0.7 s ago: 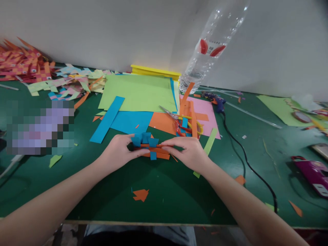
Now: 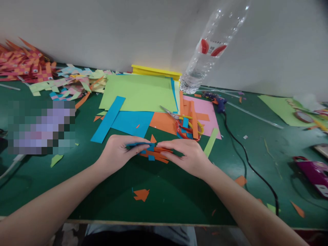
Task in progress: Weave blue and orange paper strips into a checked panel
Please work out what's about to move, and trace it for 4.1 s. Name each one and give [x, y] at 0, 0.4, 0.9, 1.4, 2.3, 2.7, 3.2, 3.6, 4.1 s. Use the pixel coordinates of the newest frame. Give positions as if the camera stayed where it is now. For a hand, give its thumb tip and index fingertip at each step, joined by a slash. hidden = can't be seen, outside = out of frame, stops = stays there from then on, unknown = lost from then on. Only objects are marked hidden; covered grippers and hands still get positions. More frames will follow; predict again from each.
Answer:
left hand: [148, 146]/[150, 145] [148, 147]/[152, 147] [150, 148]/[152, 142] [149, 150]/[151, 143] [149, 147]/[152, 147] [148, 145]/[147, 150] [150, 148]/[150, 144] [149, 151]/[148, 145] [149, 146]/[144, 151]

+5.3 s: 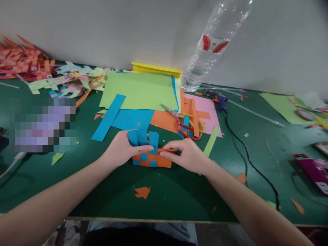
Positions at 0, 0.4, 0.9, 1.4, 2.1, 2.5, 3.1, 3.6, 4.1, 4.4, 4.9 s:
blue and orange woven paper panel: [149, 150] [149, 151] [148, 149] [148, 150] [147, 148] [157, 128] [158, 128] [158, 129] [157, 132] stops
left hand: [153, 147]/[147, 148] [153, 147]/[147, 151] [151, 145]/[141, 152] [151, 143]/[139, 150] [149, 142]/[139, 147] [150, 141]/[150, 133] [157, 150]/[155, 150] [156, 150]/[155, 152] [155, 152]/[153, 149] [153, 151]/[151, 148] [153, 149]/[151, 147]
right hand: [161, 154]/[159, 156] [161, 152]/[160, 155] [162, 152]/[160, 155] [161, 154]/[160, 153] [162, 154]/[161, 155] [168, 142]/[168, 139] [163, 145]/[164, 142] [162, 148]/[161, 145] [161, 151]/[161, 152] [162, 152]/[160, 152] [164, 150]/[164, 154]

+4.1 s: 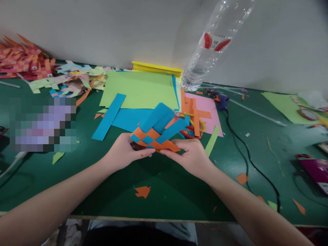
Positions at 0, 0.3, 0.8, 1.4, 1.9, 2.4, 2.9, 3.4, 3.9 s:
blue and orange woven paper panel: [157, 131] [158, 133] [158, 132] [150, 132] [150, 133] [149, 131] [145, 133] [157, 135] [158, 145]
left hand: [155, 151]/[153, 148] [154, 150]/[151, 147] [153, 148]/[151, 146] [155, 150]/[152, 146] [156, 151]/[151, 142] [154, 145]/[151, 143] [154, 146]/[153, 141] [148, 137]/[146, 130] [154, 165]/[160, 136]
right hand: [162, 151]/[162, 151] [163, 151]/[161, 151] [164, 150]/[164, 153] [164, 149]/[163, 141] [162, 151]/[161, 142] [164, 149]/[164, 144] [171, 143]/[170, 133] [179, 135]/[178, 126] [176, 138]/[175, 132]

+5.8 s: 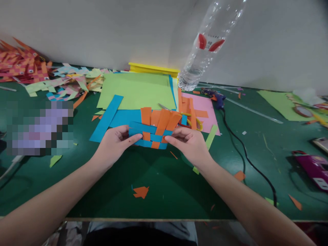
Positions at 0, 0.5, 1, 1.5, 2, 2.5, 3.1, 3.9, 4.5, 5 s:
blue and orange woven paper panel: [155, 130] [155, 131] [158, 141] [159, 147] [154, 145] [148, 144] [145, 142] [145, 144] [148, 146] [146, 149]
left hand: [142, 134]/[133, 141] [142, 135]/[137, 140] [147, 143]/[146, 143] [149, 147]/[147, 148] [145, 143]/[145, 142] [144, 142]/[144, 137] [142, 139]/[142, 128] [145, 142]/[147, 142] [145, 141]/[143, 145] [150, 146]/[137, 155]
right hand: [165, 139]/[168, 138] [161, 143]/[163, 137] [162, 152]/[162, 132] [164, 140]/[166, 142] [166, 141]/[165, 135] [164, 143]/[163, 141] [164, 146]/[158, 149] [163, 146]/[157, 149] [160, 150]/[157, 143] [158, 152]/[155, 147]

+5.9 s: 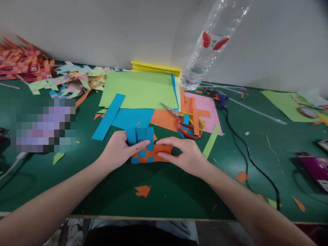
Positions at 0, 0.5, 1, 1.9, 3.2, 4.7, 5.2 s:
blue and orange woven paper panel: [147, 147] [145, 145] [150, 137] [153, 134] [160, 146] [163, 161] [163, 161]
left hand: [149, 142]/[129, 153] [146, 139]/[130, 151] [151, 142]/[146, 140] [151, 150]/[146, 140] [154, 150]/[146, 151] [155, 155]/[156, 146] [155, 154]/[156, 145]
right hand: [160, 155]/[155, 144] [160, 154]/[158, 135] [163, 148]/[160, 139] [165, 145]/[164, 135] [168, 140]/[164, 135] [163, 143]/[165, 147] [163, 142]/[164, 146]

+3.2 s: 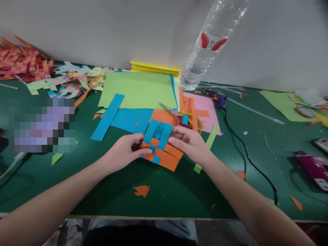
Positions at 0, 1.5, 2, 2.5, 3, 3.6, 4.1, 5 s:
blue and orange woven paper panel: [159, 146] [162, 161] [162, 161] [163, 161] [159, 150] [155, 140] [149, 146] [147, 143]
left hand: [153, 150]/[145, 151] [154, 155]/[155, 145] [154, 154]/[155, 145] [154, 154]/[155, 146] [150, 144]/[148, 138] [148, 138]/[143, 128] [151, 143]/[139, 150] [148, 138]/[139, 146]
right hand: [167, 140]/[163, 135] [162, 143]/[164, 147] [162, 142]/[163, 146] [163, 141]/[163, 145] [167, 135]/[162, 130] [160, 148]/[161, 144] [157, 153]/[154, 145] [158, 153]/[153, 144]

